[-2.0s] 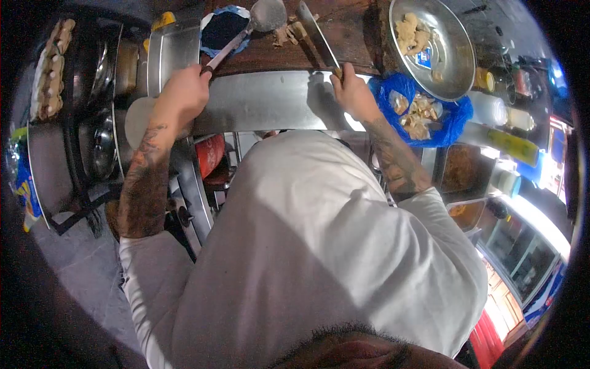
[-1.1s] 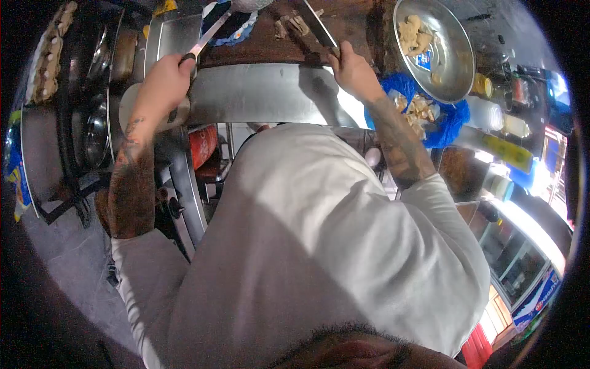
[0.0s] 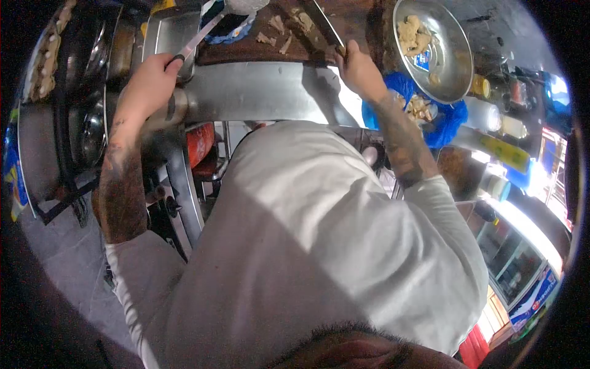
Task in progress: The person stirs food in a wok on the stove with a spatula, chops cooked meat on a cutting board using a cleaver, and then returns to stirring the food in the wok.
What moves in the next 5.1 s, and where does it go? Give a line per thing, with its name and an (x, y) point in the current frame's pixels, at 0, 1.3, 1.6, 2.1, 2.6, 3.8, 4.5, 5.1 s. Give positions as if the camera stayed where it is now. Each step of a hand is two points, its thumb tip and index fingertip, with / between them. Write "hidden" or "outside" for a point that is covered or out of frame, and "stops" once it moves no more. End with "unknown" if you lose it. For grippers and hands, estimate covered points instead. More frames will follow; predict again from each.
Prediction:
cleaver with wooden handle: (324, 27) (325, 30) (326, 29) (329, 27) (333, 24) (334, 25) (340, 29) (319, 34)
long metal spatula: (210, 26) (215, 18) (218, 17) (220, 16) (222, 14) (236, 12) (226, 19) (225, 68)
left hand: (181, 58)/(176, 64) (185, 52)/(178, 60) (186, 53)/(180, 57) (187, 49)/(181, 54) (192, 45)/(185, 52) (220, 52)/(214, 39) (218, 68)/(216, 58) (217, 121)/(212, 113)
right hand: (340, 57)/(350, 52) (344, 61)/(353, 57) (345, 59)/(357, 57) (346, 60)/(357, 57) (351, 57)/(360, 56) (348, 58)/(358, 58) (352, 61)/(363, 60) (341, 65)/(351, 62)

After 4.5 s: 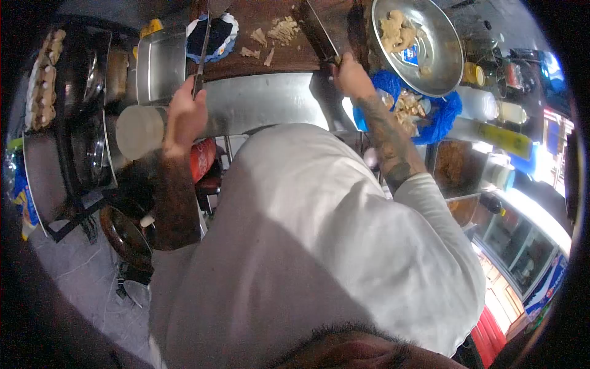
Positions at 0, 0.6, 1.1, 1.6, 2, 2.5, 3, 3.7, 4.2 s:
cleaver with wooden handle: (320, 35) (300, 43) (302, 58) (296, 48) (322, 44) (293, 44) (284, 43) (292, 42) (331, 49)
long metal spatula: (205, 42) (210, 88) (229, 66) (194, 76) (217, 48) (243, 60) (251, 62) (242, 55) (230, 75)
small portion of cooked meat: (278, 33) (278, 33) (270, 34) (269, 34) (271, 33) (273, 33) (274, 31) (289, 29) (326, 32)
left hand: (203, 89)/(200, 80) (208, 139)/(203, 132) (219, 117)/(217, 113) (196, 126)/(194, 123) (217, 95)/(214, 93) (251, 106)/(243, 98) (260, 111)/(254, 101) (246, 117)/(235, 105) (239, 122)/(242, 125)
right hand: (336, 66)/(347, 63) (325, 71)/(335, 66) (331, 96)/(339, 90) (324, 84)/(331, 75) (331, 72)/(334, 77) (288, 72)/(292, 80) (281, 69)/(279, 76) (300, 66)/(295, 75) (345, 77)/(338, 83)

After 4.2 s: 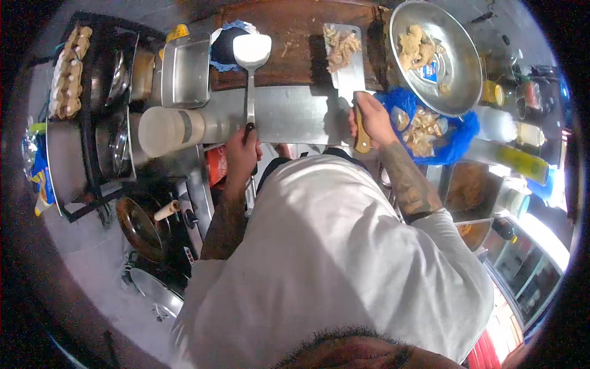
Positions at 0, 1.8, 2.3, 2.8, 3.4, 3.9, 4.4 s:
cleaver with wooden handle: (347, 65) (240, 335) (234, 335) (230, 334) (288, 254) (343, 33) (355, 27)
long metal spatula: (251, 85) hidden hidden hidden hidden (281, 51) (281, 51)
small portion of cooked meat: (341, 48) (238, 349) hidden hidden hidden hidden hidden
left hand: (256, 131)/(259, 134) (329, 295)/(328, 294) (329, 304)/(327, 303) (319, 322)/(321, 322) (281, 307)/(280, 304) (292, 306)/(290, 304) (289, 306)/(289, 303)
right hand: (359, 93)/(353, 100) (240, 349)/(246, 347) (210, 354)/(205, 351) (242, 349)/(241, 346) (304, 296)/(301, 290) (349, 65)/(351, 57) (257, 128)/(264, 111)

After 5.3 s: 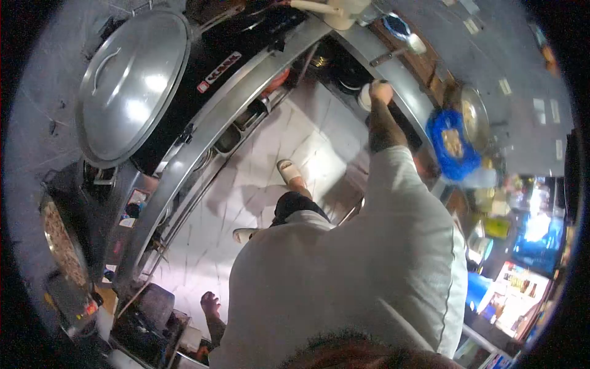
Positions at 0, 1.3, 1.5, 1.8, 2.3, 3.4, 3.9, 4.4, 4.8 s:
long metal spatula: (398, 52) (372, 76) (396, 104) (440, 55) (395, 19) (123, 259) (142, 336) (63, 219) (70, 186)
round blue pot holder: (395, 25) (395, 25) (395, 25) (395, 25) (396, 24) (190, 331) (185, 336) (119, 329) (91, 298)
large heap of shredded meat: (64, 244) (64, 244) (64, 244) (64, 244) (64, 244) (64, 244) (64, 244) (69, 254) (62, 271)
left hand: (209, 290)/(209, 287) (172, 282)/(167, 273) (190, 273)/(185, 264) (222, 244)/(217, 238) (246, 231)/(242, 230) (186, 355)/(174, 350) (183, 336)/(181, 329) (118, 333)/(119, 327) (83, 299)/(85, 294)
right hand: (377, 79)/(383, 83) (301, 136)/(297, 128) (351, 141)/(355, 140) (404, 67)/(408, 73) (396, 30)/(403, 31) (195, 317)/(187, 308) (161, 335)/(163, 326) (60, 250)/(55, 244) (42, 263)/(41, 259)

